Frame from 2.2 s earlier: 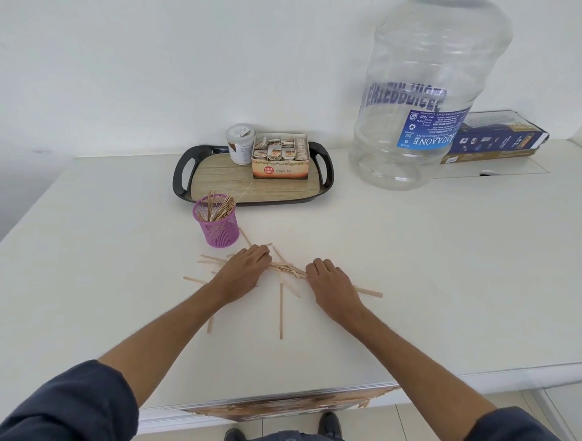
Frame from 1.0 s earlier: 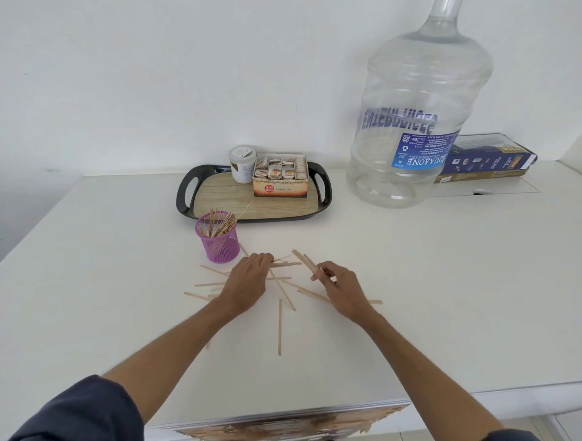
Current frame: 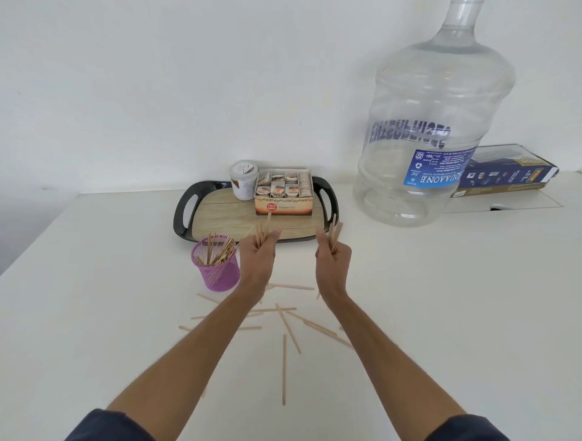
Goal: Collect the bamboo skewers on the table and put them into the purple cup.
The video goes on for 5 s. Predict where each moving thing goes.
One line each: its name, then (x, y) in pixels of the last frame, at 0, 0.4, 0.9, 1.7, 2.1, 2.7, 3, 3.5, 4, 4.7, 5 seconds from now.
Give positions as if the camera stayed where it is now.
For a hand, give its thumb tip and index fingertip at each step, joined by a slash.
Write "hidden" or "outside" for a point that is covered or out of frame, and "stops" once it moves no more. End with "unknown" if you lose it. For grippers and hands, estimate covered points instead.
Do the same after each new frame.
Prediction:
bunch of bamboo skewers: (261, 240) (274, 271) (271, 263) (273, 272) (267, 267) (273, 278) (269, 274) (271, 277) (271, 278) (195, 214) (192, 233)
bunch of bamboo skewers: (333, 242) (319, 265) (323, 262) (317, 275) (318, 273) (310, 276) (314, 272) (315, 274) (313, 279) (256, 225) (225, 238)
left hand: (279, 231)/(269, 260) (285, 260)/(274, 287) (289, 252)/(270, 276) (287, 255)/(276, 284) (283, 251)/(271, 282) (287, 261)/(278, 290) (277, 253)/(288, 285) (281, 257)/(290, 287) (282, 259)/(293, 288) (193, 186)/(224, 204) (192, 203)/(214, 209)
right hand: (318, 233)/(327, 263) (305, 258)/(316, 282) (310, 256)/(320, 283) (305, 263)/(317, 285) (306, 260)/(319, 284) (294, 263)/(310, 285) (300, 256)/(313, 283) (300, 258)/(312, 287) (305, 256)/(304, 291) (278, 191)/(244, 208) (226, 198)/(206, 209)

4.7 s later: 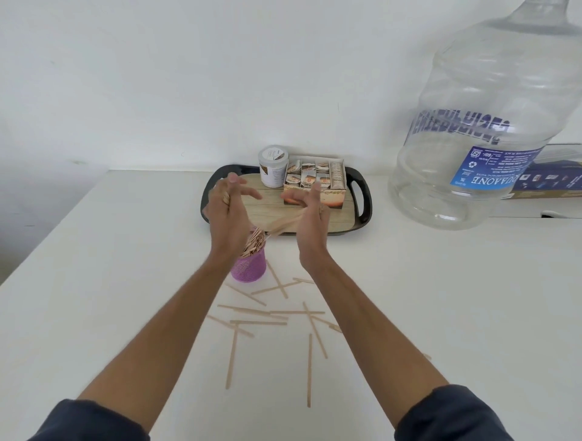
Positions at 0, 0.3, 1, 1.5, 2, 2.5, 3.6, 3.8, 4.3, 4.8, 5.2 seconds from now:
bunch of bamboo skewers: (229, 205) (223, 223) (239, 239) hidden hidden hidden hidden hidden hidden hidden hidden
bunch of bamboo skewers: (291, 220) (256, 230) (248, 240) hidden hidden hidden hidden hidden hidden hidden hidden
bunch of bamboo skewers: hidden hidden hidden (254, 316) (256, 318) (255, 322) (292, 320) (292, 318) (293, 317) (292, 311) (274, 302)
bunch of bamboo skewers: hidden hidden hidden hidden hidden (355, 330) (344, 323) (344, 324) (358, 315) (388, 328) (369, 321)
left hand: (229, 175)/(258, 195) (225, 191)/(246, 198) (229, 211)/(244, 226) (235, 277)/(238, 275) (256, 322)/(256, 307) (258, 320)/(263, 323) (307, 321)/(293, 313) (293, 317)/(290, 313) (294, 313)/(287, 310) (292, 303)/(287, 304) (267, 301)/(270, 303)
right hand: (316, 185)/(280, 201) (260, 188)/(239, 198) (247, 209)/(243, 212) (290, 270)/(294, 260) (309, 283)/(306, 285) (349, 308)/(348, 311) (359, 350)/(357, 341) (351, 339)/(351, 335) (366, 324)/(364, 324) (393, 336)/(395, 331) (379, 324)/(380, 326)

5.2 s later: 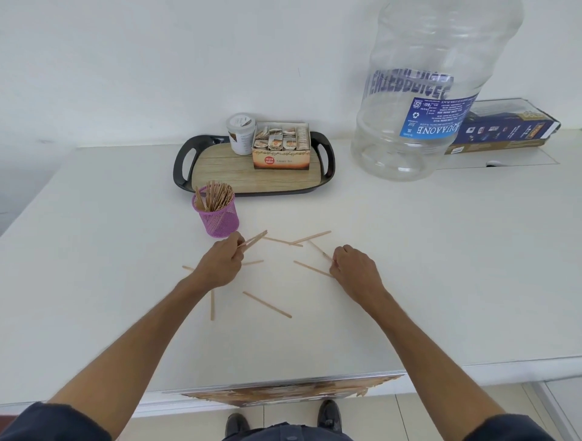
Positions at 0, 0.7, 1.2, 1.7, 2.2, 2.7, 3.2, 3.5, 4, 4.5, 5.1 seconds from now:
bunch of bamboo skewers: (244, 246) (217, 251) (228, 271) (227, 258) (210, 268) (214, 281) (214, 288) (216, 286) (218, 284) (220, 279) (217, 279)
bunch of bamboo skewers: (331, 259) (299, 237) (301, 238) (300, 246) (301, 267) (274, 282) (272, 284) (270, 285) (265, 276) (264, 274) (294, 257)
left hand: (238, 248)/(241, 249) (231, 260)/(223, 256) (225, 268)/(226, 267) (227, 260)/(224, 261) (203, 266)/(217, 266) (198, 289)/(220, 275) (211, 288)/(217, 286) (213, 284)/(215, 285) (212, 294)/(213, 291) (201, 293)/(216, 285) (201, 290)/(218, 283)
right hand: (339, 260)/(340, 262) (305, 236)/(301, 233) (302, 243)/(305, 233) (309, 245)/(309, 245) (311, 265)/(311, 266) (266, 297)/(279, 278) (278, 281)/(280, 281) (282, 284)/(279, 280) (280, 277)/(279, 280) (285, 279)/(281, 283) (289, 257)/(288, 260)

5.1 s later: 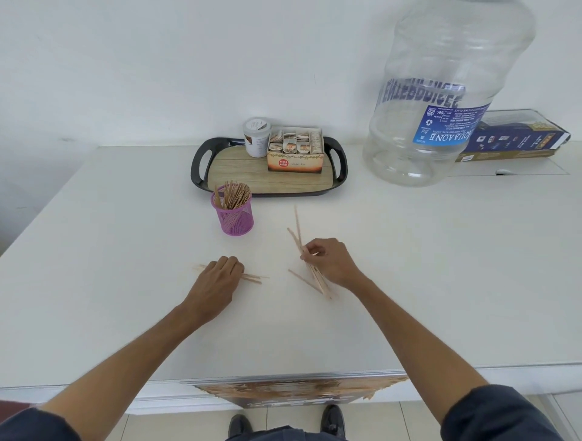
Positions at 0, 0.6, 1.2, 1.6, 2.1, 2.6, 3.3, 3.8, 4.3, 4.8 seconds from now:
bunch of bamboo skewers: (234, 275) (245, 233) (244, 207) (264, 232) (271, 238) (258, 232) (223, 259) (230, 259) (231, 261) (241, 275)
bunch of bamboo skewers: (308, 256) (323, 251) (339, 208) (328, 237) (328, 234) (317, 223) (306, 260) (300, 272) (300, 275) (295, 276)
left hand: (217, 285)/(233, 279) (242, 234)/(245, 241) (263, 201)/(250, 217) (279, 223)/(266, 244) (282, 228)/(267, 250) (274, 225)/(257, 243) (242, 260)/(229, 269) (239, 259)/(225, 268) (235, 262)/(225, 265) (234, 271)/(233, 279)
right hand: (304, 256)/(303, 258) (320, 241)/(316, 242) (328, 200)/(334, 227) (316, 229)/(328, 248) (318, 223)/(329, 242) (304, 222)/(312, 235) (312, 258)/(310, 258) (301, 268)/(308, 273) (306, 272)/(307, 270) (310, 283)/(309, 272)

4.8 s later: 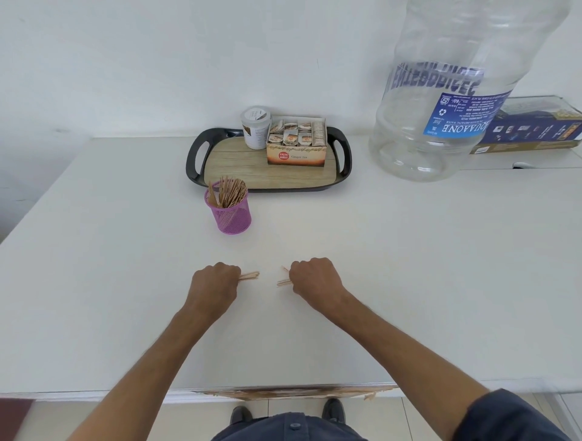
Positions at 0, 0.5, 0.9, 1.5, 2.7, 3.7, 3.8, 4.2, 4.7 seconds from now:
bunch of bamboo skewers: (236, 277) (241, 258) (246, 253) (239, 240) (262, 238) (261, 240) (262, 243) (257, 241) (209, 186)
bunch of bamboo skewers: (293, 279) (313, 256) (324, 245) (323, 238) (314, 232) (311, 231) (308, 236) (311, 235) (278, 191)
left hand: (229, 273)/(228, 282) (242, 257)/(238, 267) (256, 246)/(269, 248) (260, 234)/(247, 241) (276, 222)/(264, 251) (278, 224)/(263, 248) (276, 225)/(262, 252) (262, 222)/(266, 251) (198, 158)/(227, 176)
right hand: (310, 286)/(307, 277) (303, 259)/(311, 267) (307, 235)/(307, 239) (302, 226)/(322, 238) (306, 215)/(315, 243) (292, 217)/(311, 243) (290, 223)/(309, 245) (301, 220)/(306, 248) (281, 168)/(252, 178)

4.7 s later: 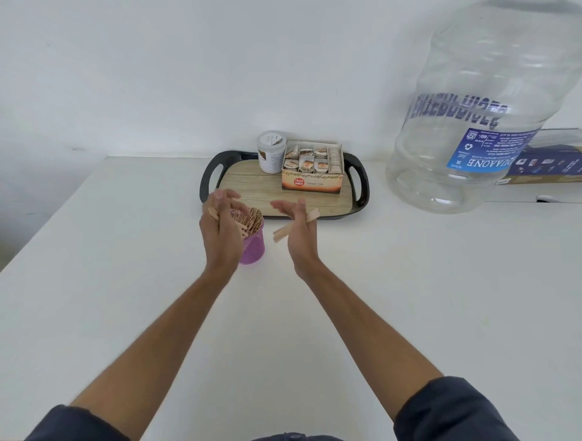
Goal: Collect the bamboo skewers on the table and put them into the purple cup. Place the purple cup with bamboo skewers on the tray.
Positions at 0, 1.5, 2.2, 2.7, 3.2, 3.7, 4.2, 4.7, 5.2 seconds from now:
purple mesh cup: (247, 240) (247, 240) (249, 236) (251, 237) (274, 203) (302, 216) (304, 220) (297, 242) (300, 217)
bunch of bamboo skewers: (296, 225) (248, 224) hidden hidden hidden hidden hidden hidden hidden
left hand: (217, 191)/(244, 208) (216, 203)/(233, 210) (224, 195)/(239, 212) (244, 201)/(239, 208) (237, 251)/(219, 241) (228, 269)/(214, 247) stops
right hand: (302, 201)/(271, 210) (255, 227)/(263, 205) (233, 253)/(254, 224) (235, 256)/(254, 227) (256, 221)/(283, 196) (284, 230)/(314, 204) (286, 237)/(315, 211) (271, 259)/(312, 229) (282, 227)/(312, 202)

